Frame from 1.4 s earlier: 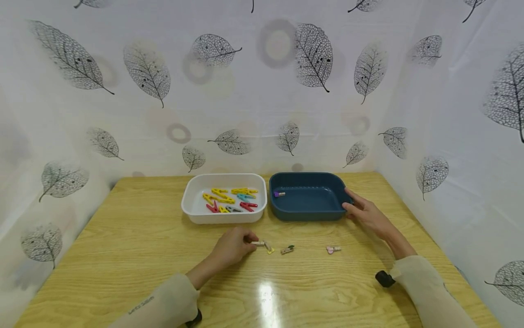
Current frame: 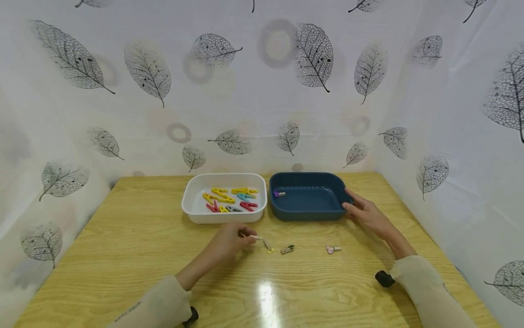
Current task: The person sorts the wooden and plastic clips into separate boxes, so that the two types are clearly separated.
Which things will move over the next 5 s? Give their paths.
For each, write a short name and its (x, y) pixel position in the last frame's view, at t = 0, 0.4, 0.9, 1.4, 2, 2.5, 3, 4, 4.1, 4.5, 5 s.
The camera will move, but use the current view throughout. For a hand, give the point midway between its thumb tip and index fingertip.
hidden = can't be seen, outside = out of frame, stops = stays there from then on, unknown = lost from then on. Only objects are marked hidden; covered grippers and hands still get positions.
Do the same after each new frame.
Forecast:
wooden clip with bright yellow decoration: (255, 238) (257, 228) (266, 211) (276, 198) (286, 187) (290, 184) (293, 181) (298, 179) (299, 179) (294, 196) (294, 196)
left hand: (256, 239) (258, 228) (266, 213) (276, 200) (285, 187) (290, 183) (293, 180) (298, 178) stops

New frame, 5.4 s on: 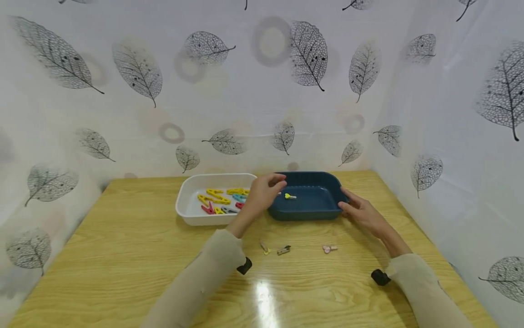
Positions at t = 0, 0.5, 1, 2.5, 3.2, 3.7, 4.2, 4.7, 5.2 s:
left hand: (286, 180) (279, 187) (272, 195) (264, 230) (262, 240) (262, 244) stops

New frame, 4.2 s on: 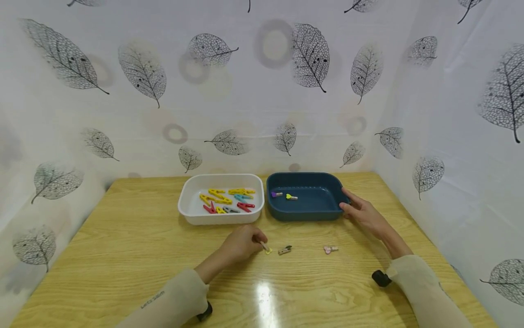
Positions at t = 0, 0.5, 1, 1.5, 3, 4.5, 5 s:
wooden clip with pale yellow decoration: (266, 248) (268, 248) (268, 246) (268, 238) (291, 206) (299, 190) (299, 189)
left hand: (263, 246) (264, 248) (264, 246) (264, 239) (288, 208) (298, 191) (297, 190)

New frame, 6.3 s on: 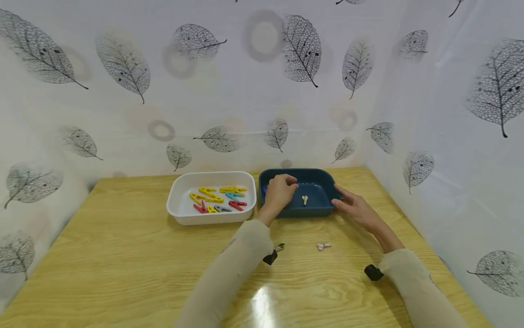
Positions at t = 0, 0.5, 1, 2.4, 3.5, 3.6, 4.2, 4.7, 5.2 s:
wooden clip with dark green decoration: (279, 247) (279, 247) (279, 247) (279, 247) (278, 248) (278, 248) (278, 246) (276, 241) (273, 224)
left hand: (297, 183) (295, 185) (289, 201) (271, 246) (275, 252) (275, 252) (275, 250) (272, 246) (270, 228)

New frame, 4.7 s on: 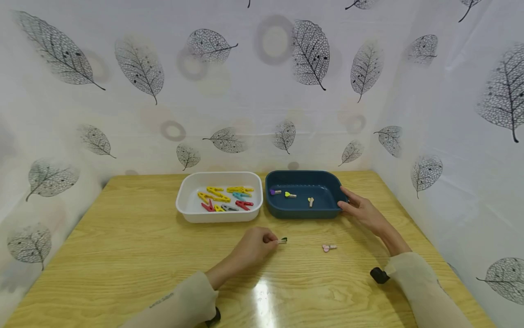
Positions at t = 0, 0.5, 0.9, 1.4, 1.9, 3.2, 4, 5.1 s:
wooden clip with dark green decoration: (282, 241) (280, 224) (281, 206) (285, 193) (288, 187) (295, 184) (299, 201) (299, 201)
left hand: (278, 245) (277, 228) (279, 210) (281, 196) (286, 190) (293, 186) (294, 186) (306, 193)

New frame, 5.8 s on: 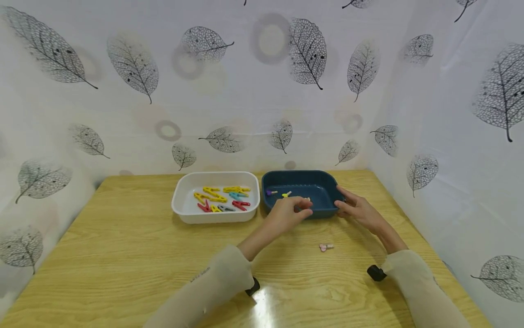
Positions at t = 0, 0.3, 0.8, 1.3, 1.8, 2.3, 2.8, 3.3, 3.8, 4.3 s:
wooden clip with pink decoration: (327, 247) (327, 247) (327, 247) (327, 247) (327, 247) (327, 247) (327, 246) (326, 244) (321, 241) (310, 230)
left hand: (313, 209) (320, 221) (325, 238) (325, 245) (323, 246) (324, 248) (323, 248) (323, 246) (317, 243) (308, 232)

